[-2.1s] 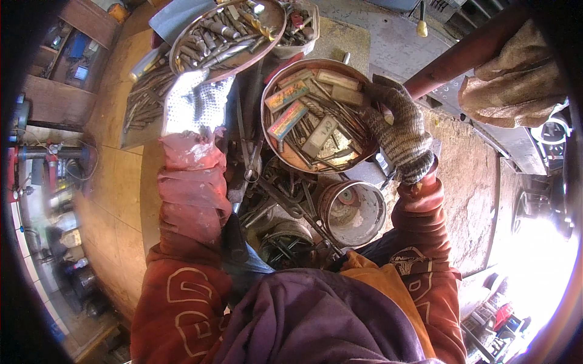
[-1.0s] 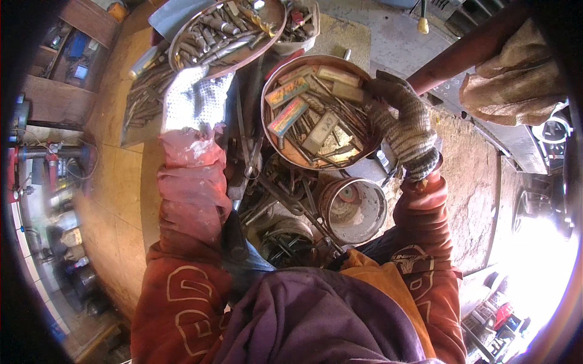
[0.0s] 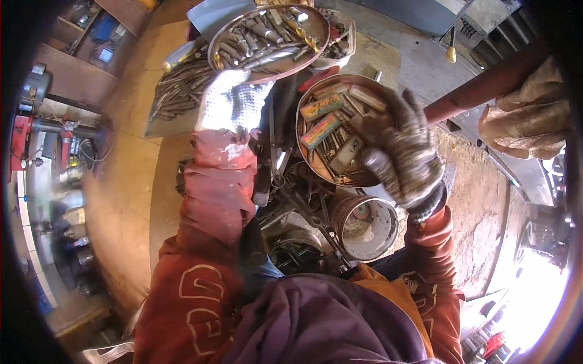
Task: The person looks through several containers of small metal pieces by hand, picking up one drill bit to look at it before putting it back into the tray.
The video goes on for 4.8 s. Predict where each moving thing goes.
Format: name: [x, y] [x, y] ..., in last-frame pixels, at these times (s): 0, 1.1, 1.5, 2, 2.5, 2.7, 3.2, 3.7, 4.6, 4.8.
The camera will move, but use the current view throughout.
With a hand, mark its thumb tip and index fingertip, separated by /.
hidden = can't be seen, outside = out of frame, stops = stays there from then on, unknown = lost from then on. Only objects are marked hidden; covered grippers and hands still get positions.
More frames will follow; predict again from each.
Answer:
small grey labelled case: [346, 155] [365, 158] [365, 158] [358, 154] [373, 157] [378, 158] [380, 158] [372, 128] stops
right hand: [369, 146]/[371, 113] [396, 138]/[398, 114] [392, 139]/[396, 114] [364, 153]/[362, 126] [344, 171]/[352, 150] [388, 137]/[388, 118] [396, 134]/[396, 115] [431, 123]/[420, 97] [445, 116]/[415, 104] [442, 112]/[413, 104]

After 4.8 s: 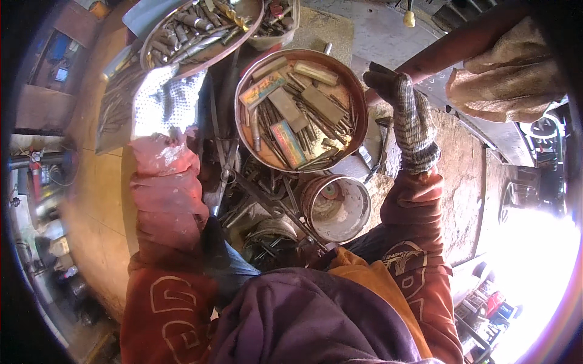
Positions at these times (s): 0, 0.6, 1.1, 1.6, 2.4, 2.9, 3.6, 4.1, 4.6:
small blue and orange box: [288, 144] [288, 144] [288, 144] [288, 144] [288, 144] [288, 144] [288, 144] [332, 114] [330, 101]
small plain tan case: [289, 109] [289, 109] [289, 109] [289, 109] [289, 109] [356, 94] [352, 107] [348, 116] hidden
right hand: [403, 79]/[371, 74] [365, 101]/[353, 80] [364, 103]/[357, 70] [411, 79]/[371, 75] [379, 92]/[365, 74] [359, 103]/[352, 84] [330, 124]/[329, 80] [347, 117]/[354, 84] [320, 140]/[313, 91]

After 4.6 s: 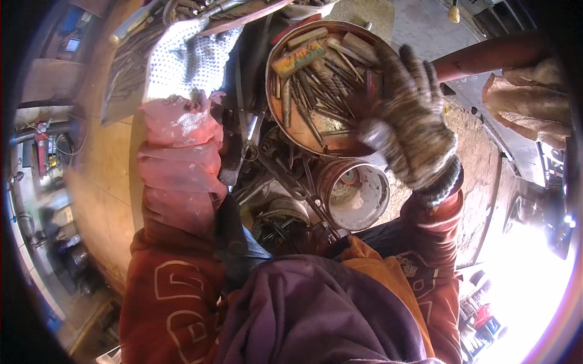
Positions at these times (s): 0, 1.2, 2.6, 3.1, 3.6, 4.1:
round metal tray of drill bits: [228, 5] outside outside [359, 22] [368, 55] [369, 53]
long gold twist drill bit: hidden outside outside [404, 68] [401, 104] [401, 105]
left hand: [180, 35]/[196, 22] [212, 24]/[226, 17] [190, 26]/[214, 17] [236, 64]/[287, 36] [314, 81]/[327, 52] [312, 82]/[327, 52]
right hand: [356, 124]/[355, 69] [324, 147]/[322, 117] [405, 102]/[401, 81] [428, 88]/[415, 60] [413, 108]/[404, 86] [421, 104]/[411, 86]

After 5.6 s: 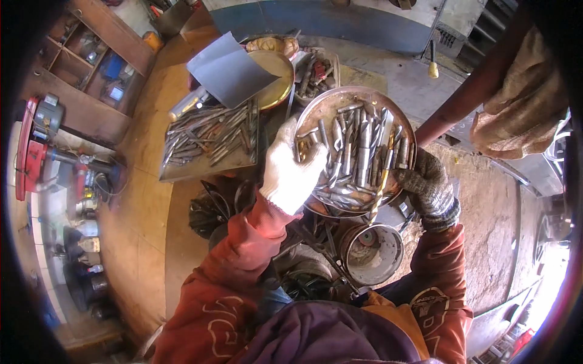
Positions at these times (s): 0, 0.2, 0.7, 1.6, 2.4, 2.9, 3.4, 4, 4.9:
round metal tray of drill bits: [354, 150] [353, 151] [354, 151] [354, 165] [349, 169] [350, 169] [341, 170] stops
long gold twist drill bit: [380, 187] [382, 187] [381, 187] [380, 203] [373, 196] [372, 196] [361, 198] [368, 209] [368, 209]
small thin drill bit: hidden hidden hidden hidden hidden hidden hidden [372, 132] [368, 145]
left hand: [320, 150]/[312, 118] [317, 151]/[313, 119] [331, 151]/[316, 120] [327, 152]/[327, 124] [319, 150]/[322, 138] [327, 152]/[332, 142] [330, 124]/[333, 120] [364, 127]/[377, 119] [366, 148]/[375, 132]
right hand: [400, 171]/[393, 157] [402, 171]/[393, 154] [401, 173]/[393, 158] [404, 183]/[392, 164] [393, 179]/[399, 144] [408, 164]/[408, 142] [390, 158]/[391, 140] [390, 170]/[382, 154] [381, 169]/[375, 146]

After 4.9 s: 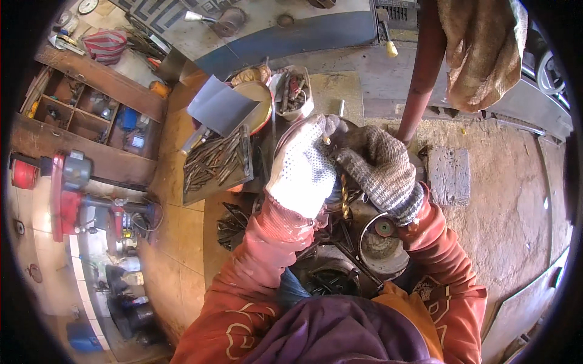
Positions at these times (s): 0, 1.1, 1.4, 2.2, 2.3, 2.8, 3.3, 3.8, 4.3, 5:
long gold twist drill bit: [344, 197] [344, 197] [344, 197] [344, 197] [344, 197] [344, 197] [352, 185] [380, 129] [377, 135] [385, 130]
small thin drill bit: [327, 139] [348, 143] [352, 147] [349, 143] [346, 145] hidden hidden hidden hidden hidden
left hand: [328, 142]/[332, 126] [328, 135]/[346, 134] [339, 145]/[348, 136] [257, 145]/[264, 136] [262, 145]/[267, 138] [261, 139]/[256, 128] [327, 187]/[315, 140] [299, 156]/[299, 140] [319, 173]/[317, 160] [301, 159]/[310, 147]
right hand: [341, 157]/[335, 138] [342, 154]/[332, 150] [341, 158]/[331, 143] [358, 149]/[350, 131] [356, 150]/[346, 131] [352, 189]/[337, 164] [359, 197]/[353, 182] [401, 116]/[390, 108] [402, 115]/[390, 108] [407, 114]/[401, 109]

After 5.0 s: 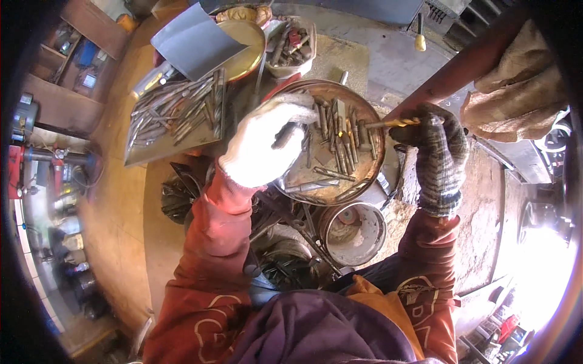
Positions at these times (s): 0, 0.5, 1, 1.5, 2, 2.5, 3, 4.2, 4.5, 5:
long gold twist drill bit: [398, 123] [394, 126] [379, 132] [385, 134] [338, 159] [343, 184] stops
left hand: [294, 129]/[310, 117] [292, 121]/[303, 107] [292, 120]/[303, 104] [274, 104]/[280, 87] [279, 104]/[285, 86] [284, 103]/[288, 88] [289, 106]/[292, 91] [339, 145]/[348, 123] [341, 148]/[350, 126] [341, 151]/[343, 137]
right hand: [433, 117]/[422, 108] [421, 118]/[414, 110] [387, 132]/[382, 115] [404, 143]/[397, 125] [358, 201]/[360, 168] [343, 111]/[333, 89] [341, 107]/[333, 93] [359, 148]/[353, 136] [359, 149]/[352, 137] [353, 155]/[350, 139]

